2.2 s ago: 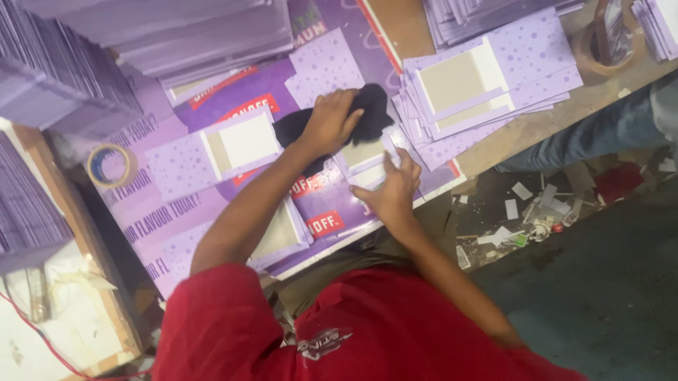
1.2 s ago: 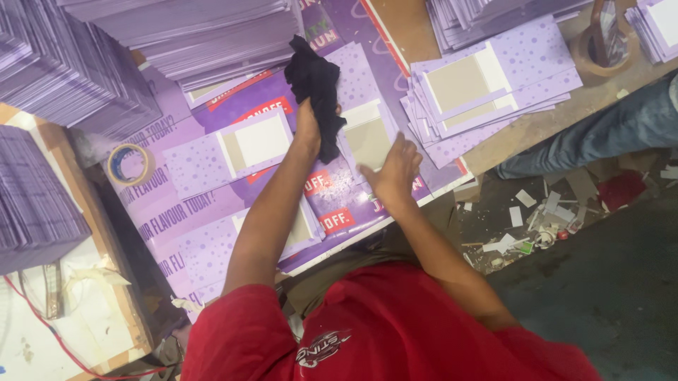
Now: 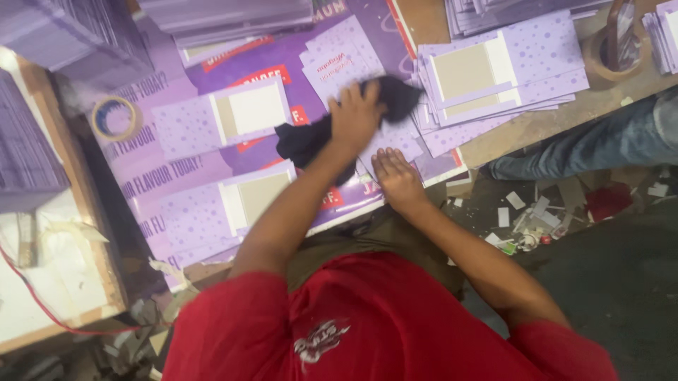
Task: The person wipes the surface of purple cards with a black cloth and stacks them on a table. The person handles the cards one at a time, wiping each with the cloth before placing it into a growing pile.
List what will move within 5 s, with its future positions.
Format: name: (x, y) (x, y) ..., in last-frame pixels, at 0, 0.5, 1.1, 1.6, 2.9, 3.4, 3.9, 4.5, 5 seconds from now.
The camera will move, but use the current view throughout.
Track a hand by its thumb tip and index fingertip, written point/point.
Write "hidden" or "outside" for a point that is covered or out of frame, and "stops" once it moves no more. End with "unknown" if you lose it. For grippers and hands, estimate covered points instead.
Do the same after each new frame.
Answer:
black cloth: (350, 120) (354, 119) (338, 61) (312, 92) (318, 50) (264, 69) (155, 107) (290, 104) (334, 84)
purple dotted card with grey panel: (360, 114) (362, 100) (369, 109) (378, 122) (377, 119) (283, 142) (222, 206) stops
purple dotted card with grey panel: hidden hidden hidden hidden hidden (374, 67) (340, 75) (342, 106) (359, 122)
left hand: (384, 107)/(372, 80) (391, 95)/(375, 72) (358, 60)/(347, 41) (305, 81)/(292, 70) (375, 26)/(374, 7) unknown
right hand: (385, 176)/(377, 159) (385, 167)/(375, 150) (384, 173)/(375, 150) (426, 156)/(425, 150) (426, 162)/(426, 158) (366, 148)/(359, 138) (356, 149)/(397, 107) (367, 164)/(373, 157) (382, 180)/(377, 175)

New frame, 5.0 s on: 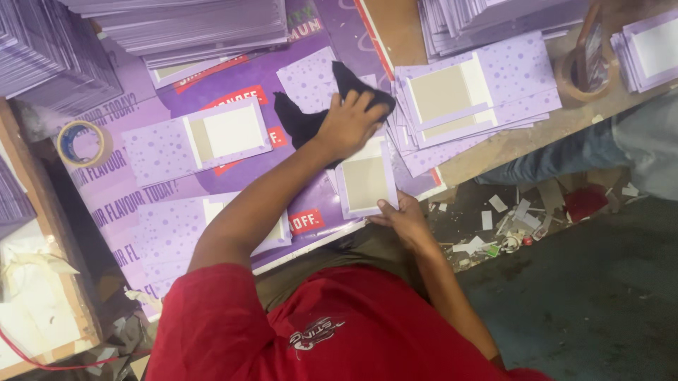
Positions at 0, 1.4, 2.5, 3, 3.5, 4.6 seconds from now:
black cloth: (331, 108) (301, 102) hidden (86, 280) (311, 108) (327, 125)
purple dotted card with grey panel: (358, 148) (356, 153) (360, 215) (228, 230) stops
purple dotted card with white panel: hidden hidden (357, 146) (357, 146) (343, 140) (351, 150)
left hand: (377, 130)/(383, 110) (357, 96)/(353, 77) unknown
right hand: (380, 202)/(375, 196) (365, 220)/(351, 202) (441, 207)/(436, 203) (318, 192)/(327, 169) (349, 202)/(388, 156) (346, 213)/(392, 158)

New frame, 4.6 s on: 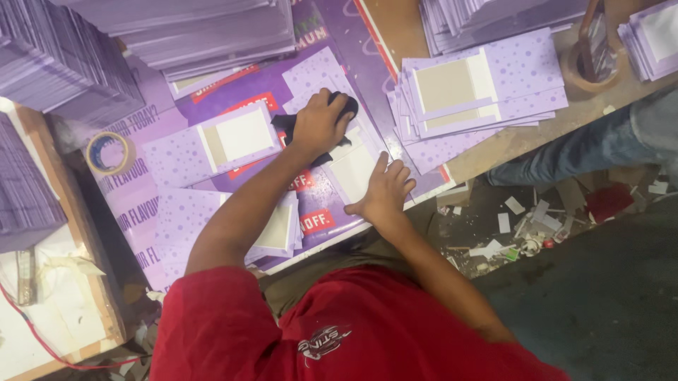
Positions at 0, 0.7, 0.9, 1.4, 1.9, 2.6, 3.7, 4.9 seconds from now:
black cloth: (321, 123) (317, 117) (316, 109) (314, 116) (311, 116) (313, 115) (313, 133) (304, 97)
purple dotted card with white panel: (342, 143) (342, 140) (340, 141) (338, 144) (335, 144) (338, 147) (362, 154) (364, 172)
left hand: (349, 115)/(345, 97) (332, 99)/(318, 84) (328, 91)/(315, 77) (327, 92)/(314, 80) (326, 94)/(312, 83) (323, 89)/(310, 81) (352, 131)/(350, 120) (325, 69)/(322, 48)
right hand: (346, 208)/(388, 151) (353, 198)/(380, 161) (338, 207)/(353, 175) (343, 205)/(379, 164) (345, 194)/(386, 156) (352, 180)/(352, 155) (373, 204)/(365, 174) (385, 224)/(374, 187)

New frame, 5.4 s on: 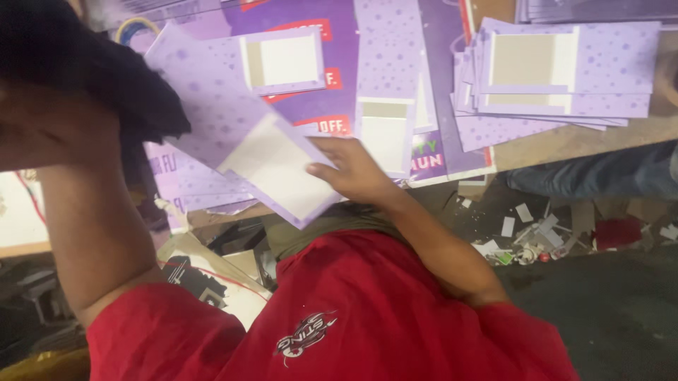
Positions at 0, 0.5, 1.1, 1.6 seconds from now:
black cloth: (90, 79) (82, 110) (309, 94) (371, 77)
purple dotted card with white panel: (244, 127) (237, 173) stops
purple dotted card with white and grey panel: (387, 90) (369, 93) (383, 113) (401, 122)
left hand: (98, 52)/(44, 21) (109, 135)/(25, 131) (312, 87)/(294, 59) (392, 70)/(393, 43)
right hand: (308, 166)/(295, 144) (351, 165)/(410, 134) (395, 184)/(400, 149) (392, 183)/(398, 154)

